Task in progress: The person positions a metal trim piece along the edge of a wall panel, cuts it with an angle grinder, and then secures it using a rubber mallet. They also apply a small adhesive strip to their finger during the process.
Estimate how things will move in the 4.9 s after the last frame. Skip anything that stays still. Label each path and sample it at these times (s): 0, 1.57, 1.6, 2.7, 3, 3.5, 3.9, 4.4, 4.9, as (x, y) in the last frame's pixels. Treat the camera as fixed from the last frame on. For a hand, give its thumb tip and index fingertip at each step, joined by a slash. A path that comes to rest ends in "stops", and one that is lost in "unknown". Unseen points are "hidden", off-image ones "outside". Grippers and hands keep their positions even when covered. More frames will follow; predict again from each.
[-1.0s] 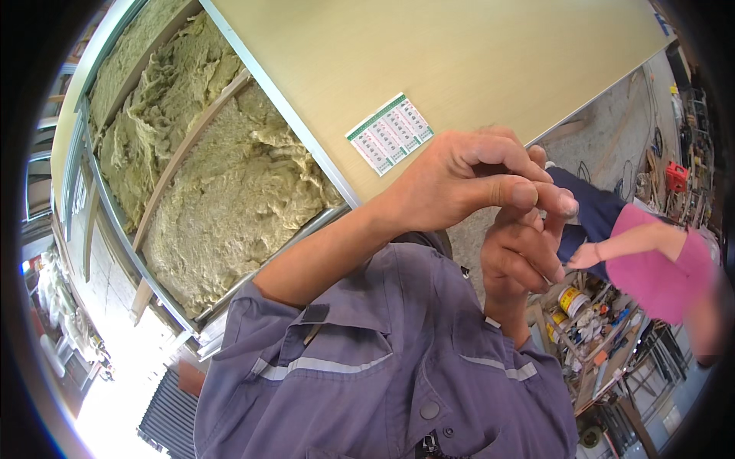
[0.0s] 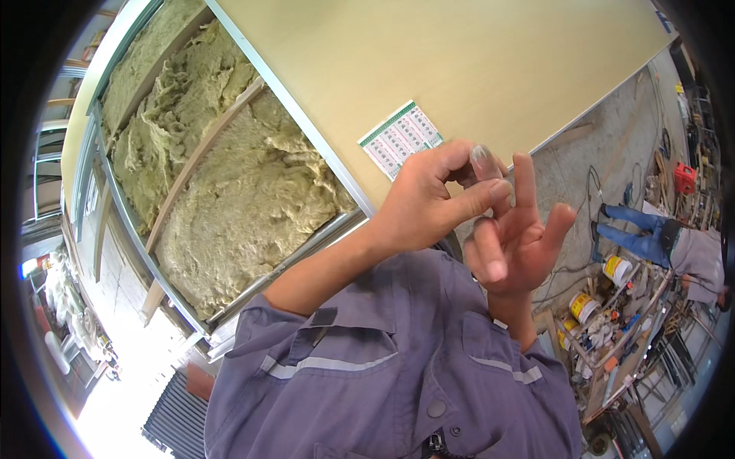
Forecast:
black rubber mallet with wooden handle: hidden outside outside outside outside outside outside outside (144, 14)
left hand: (497, 196)/(496, 175) (438, 164)/(424, 130) (430, 159)/(412, 123) (412, 144)/(393, 124) (357, 128)/(341, 117) (343, 121)/(322, 105) (269, 52)/(241, 53) (259, 44)/(250, 48) (275, 39)/(261, 46)
right hand: (574, 205)/(522, 149) (507, 200)/(496, 168) (504, 198)/(496, 168) (499, 166)/(485, 149) (476, 93)/(461, 84) outside outside (429, 4)/outside (204, 17)/(201, 0)

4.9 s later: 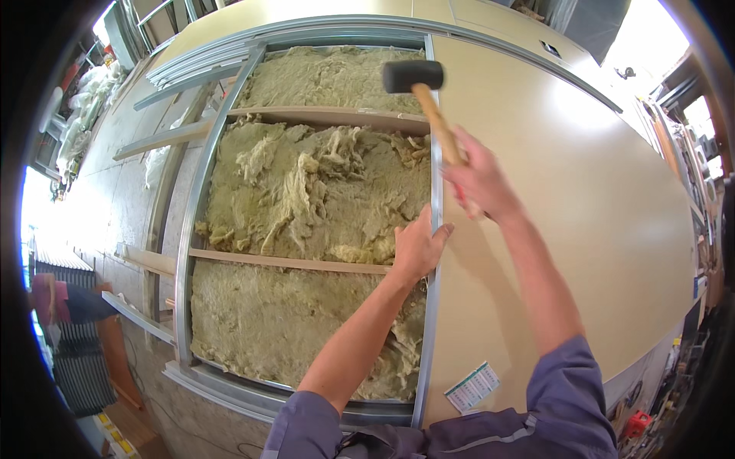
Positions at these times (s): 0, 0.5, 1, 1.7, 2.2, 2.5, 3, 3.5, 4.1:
black rubber mallet with wooden handle: (427, 103) (401, 73) (416, 74) (415, 62) (410, 67) (416, 74) (420, 70) (455, 121) (536, 226)
left hand: (451, 228)/(431, 212) (448, 231)/(429, 210) (449, 231)/(430, 207) (450, 233)/(427, 210) (452, 233)/(430, 209) (451, 233)/(429, 211) (446, 229)/(424, 208) (447, 224)/(428, 205) (445, 221)/(427, 197)
right hand: (444, 170)/(446, 134) (394, 98)/(399, 91) (406, 89)/(411, 90) (402, 70)/(406, 71) (411, 51)/(410, 73) (408, 68)/(408, 76) (418, 82)/(419, 84) (462, 154)/(459, 149) (521, 290)/(535, 261)

